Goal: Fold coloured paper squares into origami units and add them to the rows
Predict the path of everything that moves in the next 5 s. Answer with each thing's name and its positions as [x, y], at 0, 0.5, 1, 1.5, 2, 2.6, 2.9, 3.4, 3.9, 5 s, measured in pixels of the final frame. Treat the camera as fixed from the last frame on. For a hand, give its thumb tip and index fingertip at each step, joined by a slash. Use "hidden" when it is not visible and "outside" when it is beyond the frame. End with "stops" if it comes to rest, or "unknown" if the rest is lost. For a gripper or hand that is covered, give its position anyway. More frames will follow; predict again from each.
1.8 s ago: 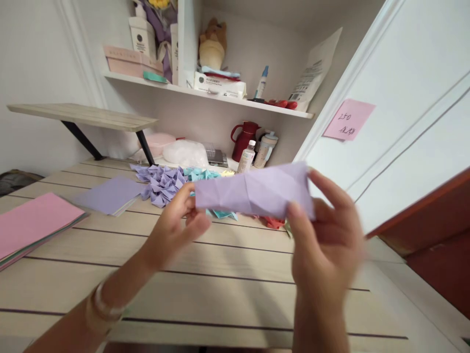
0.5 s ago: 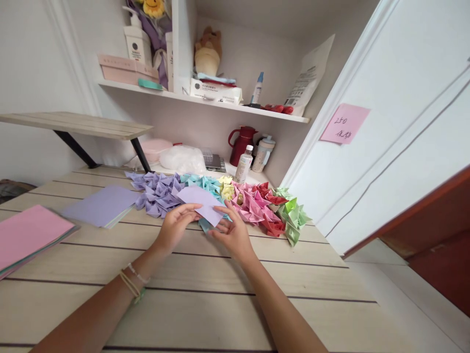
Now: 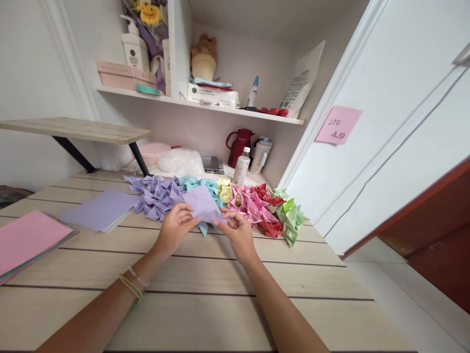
purple origami paper: [203, 205] [206, 207] [209, 210] [210, 218] [210, 223] [211, 223] [212, 229] [202, 236] [213, 225] [211, 221]
left hand: [202, 219]/[194, 211] [202, 216]/[203, 221] [206, 224]/[206, 219] [203, 220]/[201, 207] [203, 221]/[204, 216] [204, 221]/[205, 217] [205, 219]/[207, 217] [205, 222]/[199, 220] [205, 220]/[203, 222] [200, 216]/[199, 214]
right hand: [216, 225]/[222, 218] [218, 224]/[218, 215] [220, 220]/[221, 223] [220, 221]/[220, 211] [220, 221]/[217, 220] [219, 223]/[224, 210] [217, 228]/[212, 217] [210, 239]/[208, 234] [222, 217]/[221, 219] [222, 218]/[220, 218]

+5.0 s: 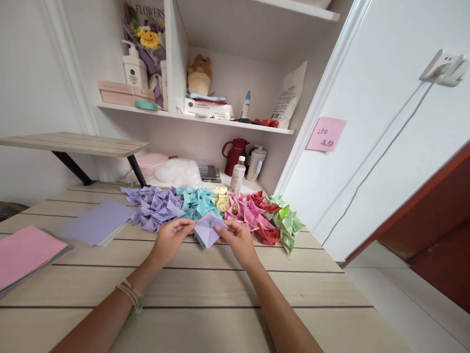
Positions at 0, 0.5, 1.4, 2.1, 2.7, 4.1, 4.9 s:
left hand: [197, 227]/[196, 225] [199, 229]/[201, 226] [203, 236]/[203, 233] [203, 233]/[200, 225] [202, 235]/[200, 219] [203, 234]/[203, 228] [205, 239]/[205, 228]
right hand: [218, 228]/[217, 228] [217, 228]/[215, 224] [212, 236]/[210, 227] [213, 233]/[214, 219] [213, 233]/[210, 226] [209, 241]/[207, 228] [210, 240]/[206, 226]

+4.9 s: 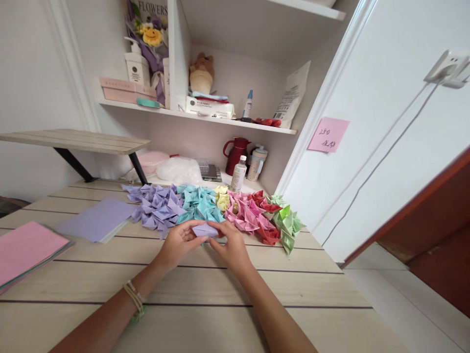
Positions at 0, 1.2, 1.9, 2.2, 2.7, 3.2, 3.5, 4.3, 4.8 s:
purple origami paper: [205, 230] [206, 233] [207, 234] [207, 232] [209, 232] [203, 239] [203, 240] [200, 240] [201, 243]
left hand: [206, 237]/[206, 226] [202, 237]/[205, 225] [205, 231]/[204, 226] [207, 239]/[208, 227] [206, 235]/[207, 225] [206, 236]/[206, 232] [203, 235]/[204, 237] [202, 233]/[203, 238] [204, 236]/[206, 242]
right hand: [210, 239]/[207, 224] [214, 237]/[206, 226] [213, 239]/[211, 235] [212, 241]/[211, 224] [214, 234]/[212, 233] [211, 236]/[209, 228] [209, 236]/[206, 235] [209, 242]/[206, 241] [208, 239]/[206, 241]

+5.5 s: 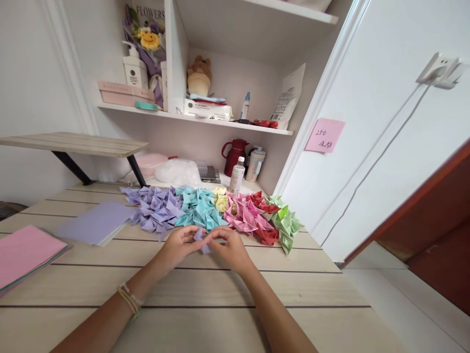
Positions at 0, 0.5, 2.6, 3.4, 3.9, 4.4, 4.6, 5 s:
pink origami paper: [25, 253] [25, 253] [196, 233] [208, 220] [202, 225] [201, 221] [204, 220] [211, 221]
left hand: [206, 242]/[204, 233] [201, 233]/[192, 227] unknown
right hand: [210, 239]/[207, 240] [201, 244]/[206, 232] [227, 238]/[221, 234] [227, 233]/[224, 226] [212, 245]/[215, 227] [214, 245]/[214, 235] [222, 236]/[223, 232] [218, 238]/[221, 238]

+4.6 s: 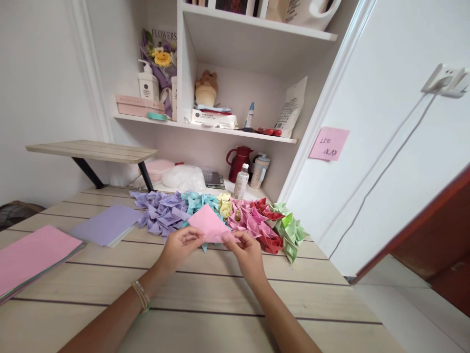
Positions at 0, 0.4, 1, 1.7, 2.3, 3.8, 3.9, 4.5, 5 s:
pink origami paper: [209, 224] [215, 225] [215, 238] [212, 232] [213, 242] [216, 243] [216, 244] [216, 258] [208, 260]
left hand: [206, 240]/[202, 233] [208, 241]/[205, 227] [204, 243]/[210, 235] [206, 237]/[204, 231] [208, 240]/[207, 229] [211, 244]/[213, 238] [211, 244]/[213, 238] [211, 246]/[212, 240] [209, 245]/[207, 235]
right hand: [226, 240]/[227, 236] [222, 242]/[225, 243] [220, 253]/[224, 239] [221, 244]/[225, 238] [221, 244]/[221, 234] [224, 244]/[220, 237] [223, 244]/[219, 237] [224, 252]/[217, 245] [217, 260]/[214, 250]

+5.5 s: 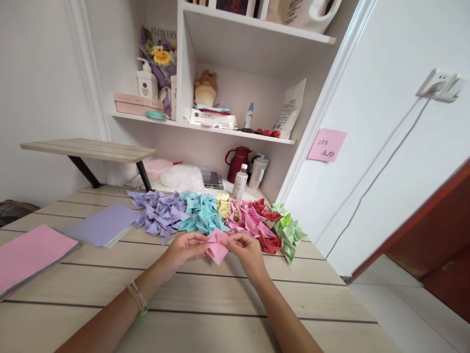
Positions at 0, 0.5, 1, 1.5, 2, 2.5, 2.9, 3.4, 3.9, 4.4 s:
pink origami paper: [217, 246] [214, 248] [212, 245] [212, 241] [213, 239] [208, 242] [212, 248] [214, 245] [210, 250] [211, 243]
left hand: [208, 245]/[208, 243] [209, 245]/[206, 242] [210, 252]/[209, 236] [209, 247]/[207, 232] [208, 242]/[208, 236] [210, 243]/[210, 243] [208, 248]/[213, 235] [210, 244]/[214, 242] [207, 242]/[209, 240] [209, 246]/[213, 237]
right hand: [226, 243]/[227, 242] [223, 242]/[229, 241] [220, 248]/[216, 236] [221, 247]/[213, 240] [218, 249]/[214, 239] [214, 251]/[211, 243] [221, 248]/[216, 236] [221, 243]/[220, 243] [215, 249]/[216, 243] [217, 250]/[218, 234]

